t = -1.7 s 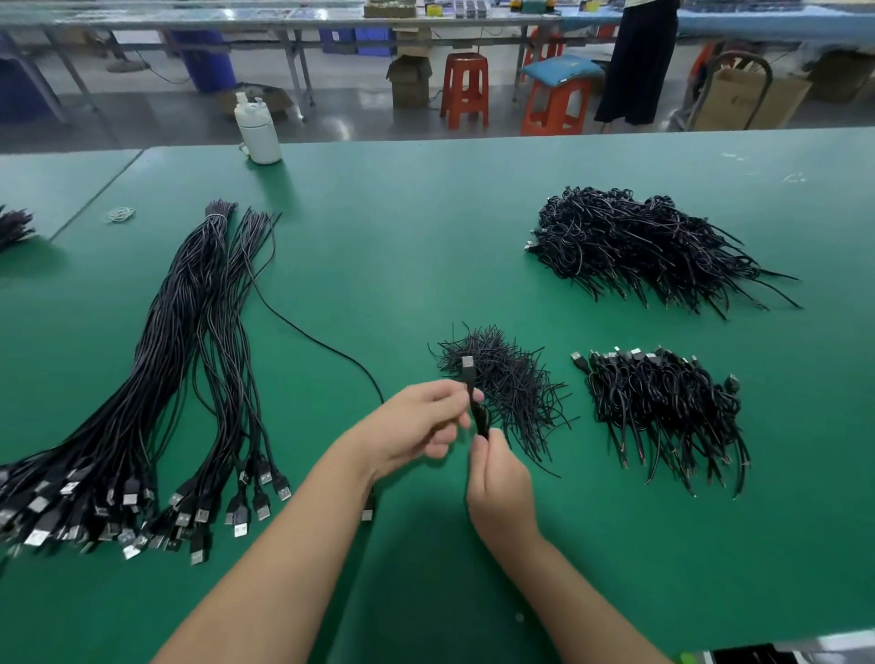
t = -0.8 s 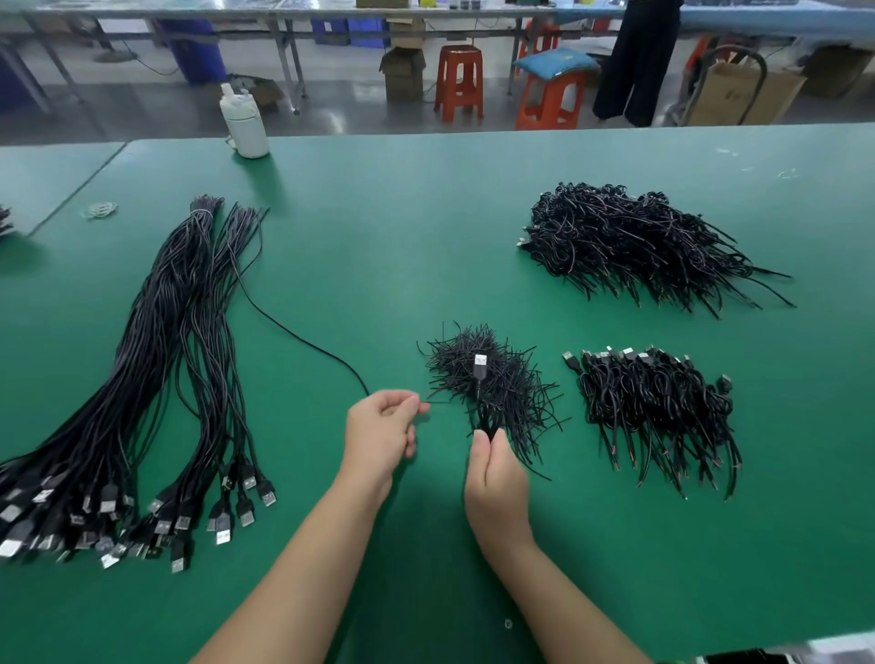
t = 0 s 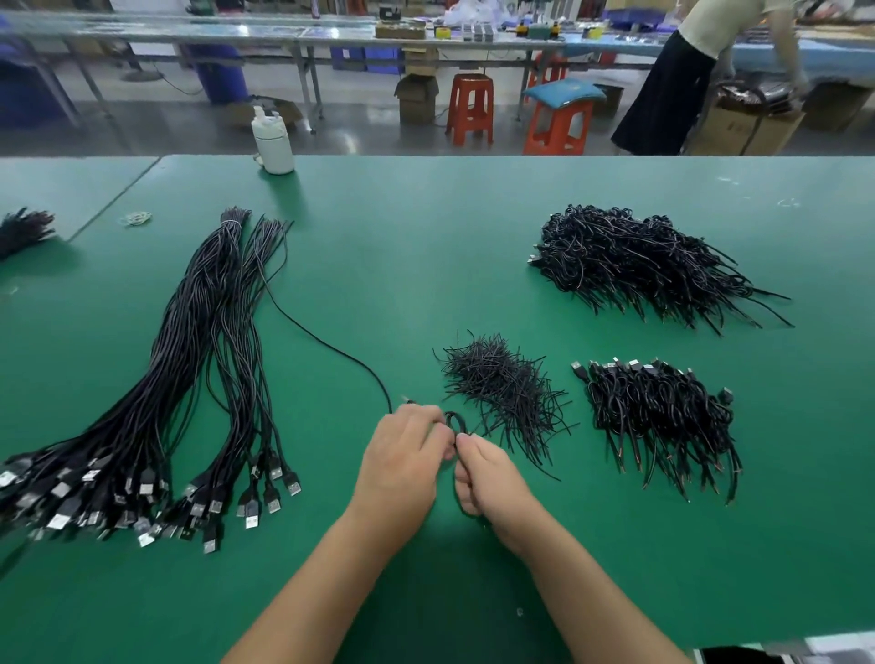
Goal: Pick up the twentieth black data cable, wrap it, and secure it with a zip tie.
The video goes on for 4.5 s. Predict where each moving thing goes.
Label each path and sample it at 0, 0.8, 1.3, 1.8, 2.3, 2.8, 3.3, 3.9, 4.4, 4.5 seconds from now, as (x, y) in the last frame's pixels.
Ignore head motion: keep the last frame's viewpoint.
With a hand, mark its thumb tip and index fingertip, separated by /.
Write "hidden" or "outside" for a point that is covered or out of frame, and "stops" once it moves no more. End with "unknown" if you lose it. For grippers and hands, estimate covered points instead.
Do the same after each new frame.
black USB data cable: (455, 427) (429, 456) (428, 465) (427, 471) (420, 447) (435, 429) (438, 415) (450, 434) stops
short black twist tie: (445, 439) (431, 448) (428, 440) (424, 432) (420, 424) (432, 412) (424, 404) hidden hidden hidden
left hand: (435, 435)/(445, 444) (427, 433)/(430, 444) (437, 444)/(426, 467) (411, 454)/(417, 462) (421, 433)/(420, 439) (425, 407)/(423, 414) (418, 407)/(419, 410) (422, 417)/(426, 425) (410, 433)/(423, 429) (420, 424)/(427, 428)
right hand: (459, 438)/(456, 462) (424, 460)/(440, 479) (422, 468)/(442, 481) (417, 476)/(440, 472) (435, 434)/(432, 420) (438, 411)/(450, 398) (435, 427)/(431, 402) (448, 411)/(433, 408) (441, 415)/(446, 410) (444, 417)/(442, 413)

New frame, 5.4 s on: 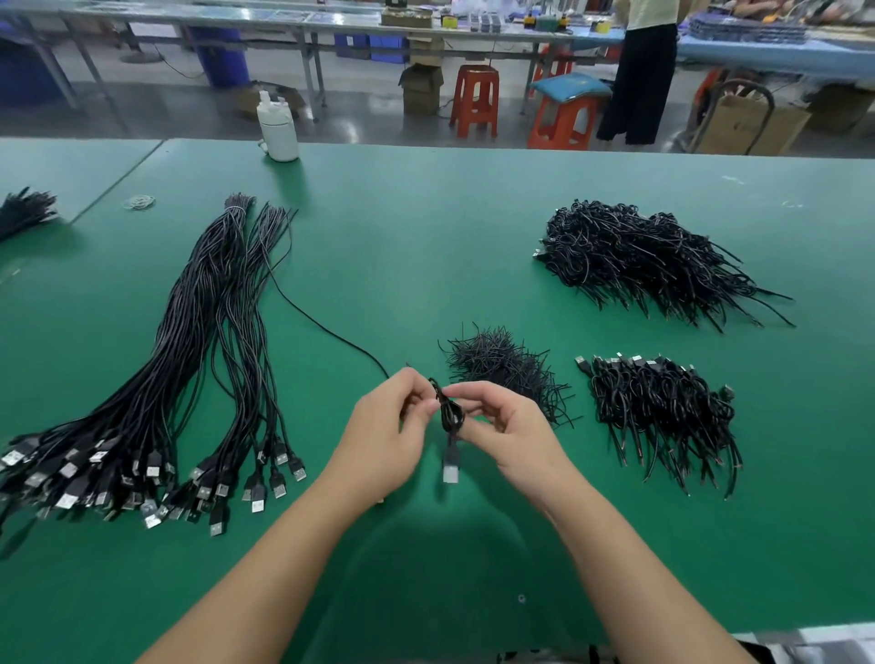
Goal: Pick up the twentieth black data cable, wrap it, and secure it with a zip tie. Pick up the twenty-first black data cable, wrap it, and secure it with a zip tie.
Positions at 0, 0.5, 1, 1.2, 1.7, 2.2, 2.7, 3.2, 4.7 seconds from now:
black USB data cable: (450, 415) (470, 440) (576, 385) (628, 372) hidden hidden hidden hidden hidden
black USB data cable: (334, 334) (334, 334) (334, 334) (334, 334) (340, 336) (409, 432) (432, 507) (397, 495) (413, 463)
left hand: (428, 399)/(429, 408) (418, 427)/(439, 422) (396, 434)/(398, 425) (361, 435)/(366, 431) (374, 468)/(395, 461) (407, 390)/(408, 395) (417, 387)/(451, 381) (387, 410)/(414, 446) (407, 464)/(427, 485)
right hand: (449, 423)/(442, 398) (456, 402)/(446, 430) (569, 361)/(575, 386) (632, 363)/(656, 389) (585, 345)/(595, 355) (424, 428)/(411, 396) (418, 408)/(418, 443) (415, 424)/(426, 456) (420, 445)/(429, 471)

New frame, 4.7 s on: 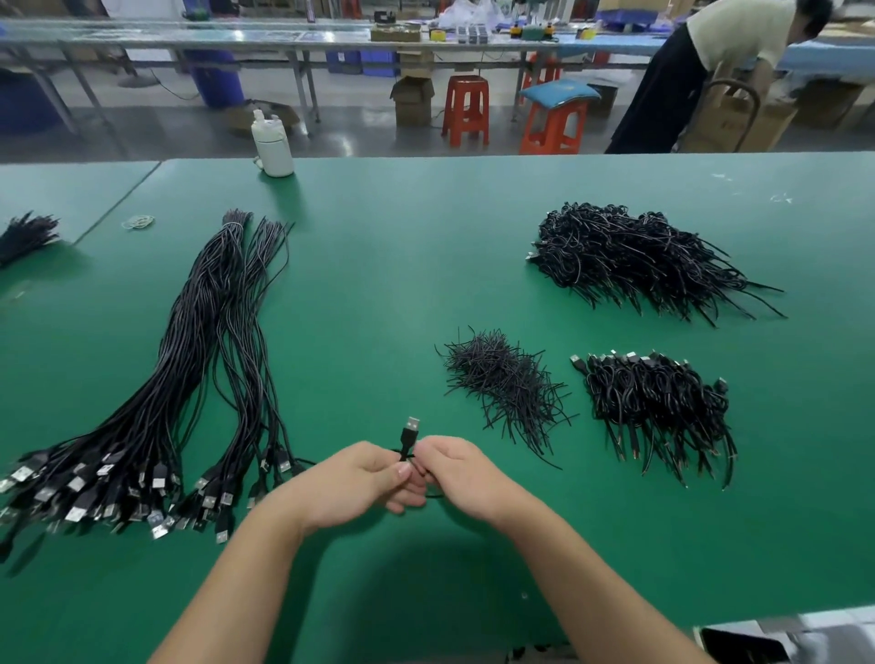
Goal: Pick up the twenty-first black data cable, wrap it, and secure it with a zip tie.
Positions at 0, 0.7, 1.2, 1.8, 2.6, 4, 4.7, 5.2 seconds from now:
black USB data cable: (410, 461) (413, 445) (420, 428) (408, 423) (439, 430) (483, 411) (475, 415) (462, 425)
short black twist tie: hidden hidden hidden hidden hidden hidden (434, 406) (454, 439)
left hand: (407, 466)/(427, 486) (404, 393)/(426, 421) (423, 439)/(414, 469) (401, 385)/(428, 395) (432, 418)/(438, 407) (452, 388)/(444, 388) (406, 408)/(415, 408) (443, 438)/(455, 442)
right hand: (419, 447)/(428, 471) (449, 409)/(471, 443) (438, 412)/(443, 441) (415, 451)/(433, 483) (445, 440)/(444, 434) (487, 426)/(487, 454) (477, 431)/(481, 458) (469, 433)/(457, 453)

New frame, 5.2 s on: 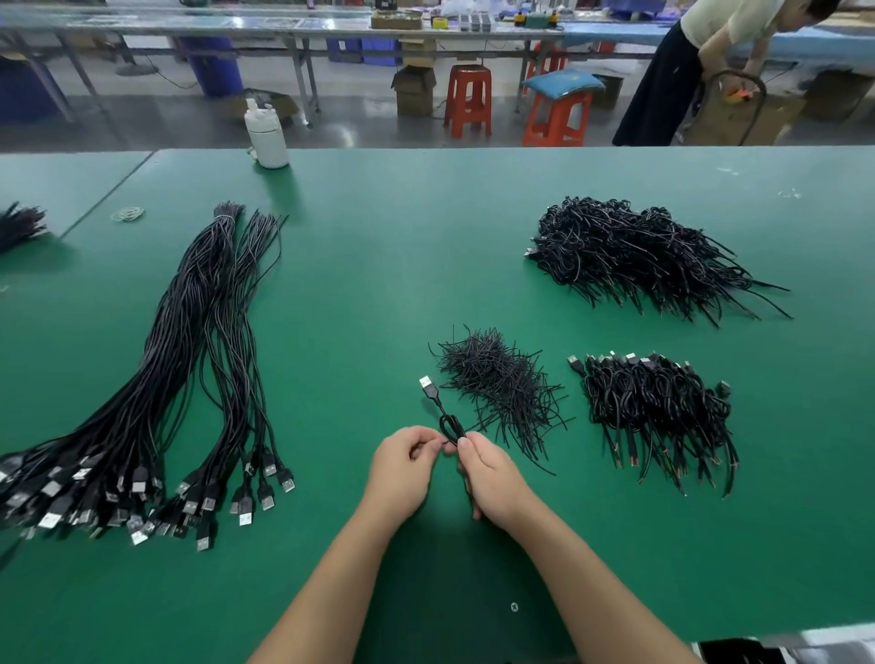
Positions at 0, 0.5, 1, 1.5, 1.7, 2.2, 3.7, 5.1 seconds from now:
black USB data cable: (453, 430) (448, 433) (449, 440) (449, 451) (443, 459) (429, 466) (404, 428) (448, 409)
left hand: (434, 442)/(446, 446) (438, 460)/(447, 458) (435, 460)/(454, 456) (439, 435)/(449, 438) (439, 441)/(443, 449) (443, 441)/(433, 454) (394, 429)/(391, 431) (431, 412)/(427, 417)
right hand: (460, 438)/(448, 458) (457, 438)/(454, 449) (455, 442)/(453, 464) (454, 449)/(454, 467) (447, 459)/(451, 474) (442, 468)/(448, 483) (456, 440)/(438, 411) (446, 418)/(438, 413)

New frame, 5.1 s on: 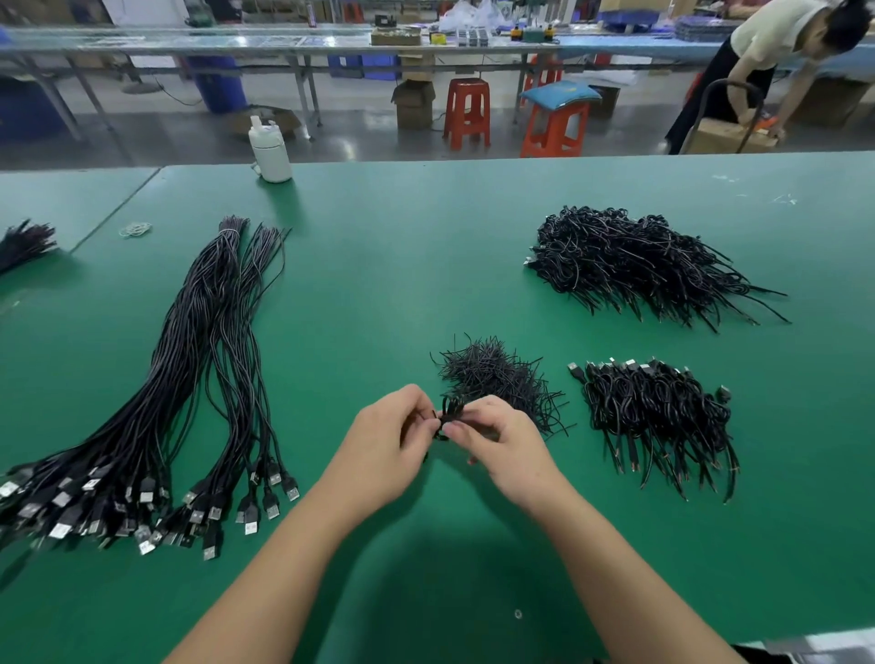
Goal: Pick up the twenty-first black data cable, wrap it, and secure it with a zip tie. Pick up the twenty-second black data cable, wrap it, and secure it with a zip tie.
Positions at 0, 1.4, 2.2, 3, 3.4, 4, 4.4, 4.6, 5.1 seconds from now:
black USB data cable: (450, 416) (448, 417) (451, 422) (559, 396) (690, 381) hidden hidden hidden hidden
left hand: (433, 419)/(430, 425) (427, 420)/(428, 427) (429, 417)/(428, 426) (400, 442)/(398, 423) (378, 461)/(380, 437) (369, 464)/(373, 447) (348, 455)/(339, 431) (306, 457)/(298, 443) (285, 475)/(287, 461)
right hand: (447, 426)/(440, 421) (449, 429)/(439, 428) (445, 426)/(444, 430) (555, 386)/(561, 414) (676, 367)/(713, 403) (467, 417)/(460, 423) (433, 454)/(429, 446) stops

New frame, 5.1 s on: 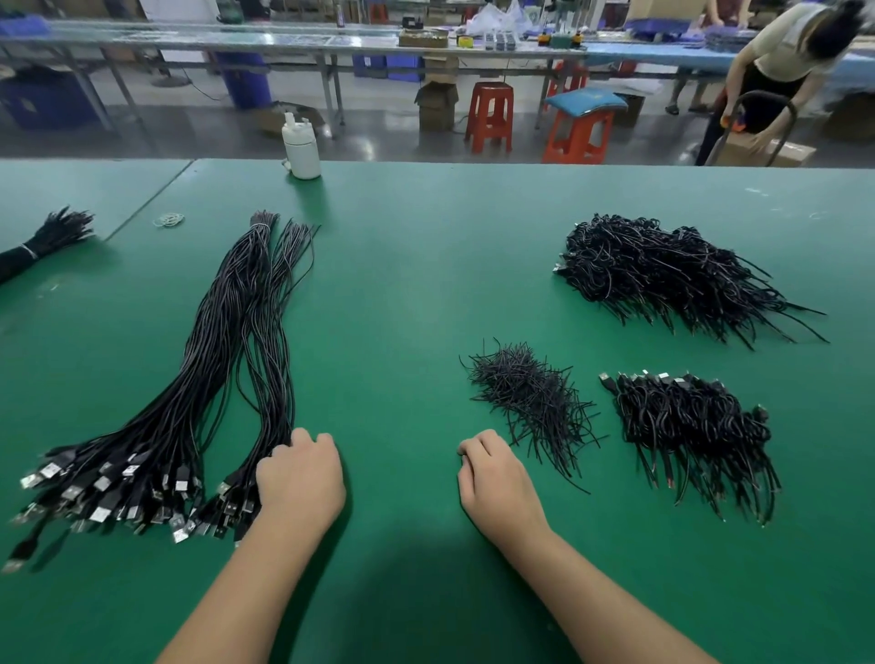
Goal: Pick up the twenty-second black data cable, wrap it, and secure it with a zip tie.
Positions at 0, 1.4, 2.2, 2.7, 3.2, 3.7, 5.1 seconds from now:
black USB data cable: hidden (368, 407) (398, 384) (436, 389) (443, 475) (436, 404) (418, 409)
left hand: (315, 472)/(317, 457) (467, 431)/(467, 422) (306, 422)/(291, 396) (303, 427)/(286, 401) (462, 391)/(489, 394) (387, 336)/(433, 329) (394, 347)/(420, 347)
right hand: (467, 458)/(462, 454) (457, 456)/(442, 441) (513, 405)/(485, 409) (569, 327)/(547, 351) (458, 399)/(449, 435) (447, 409)/(463, 452) (451, 437)/(462, 470)

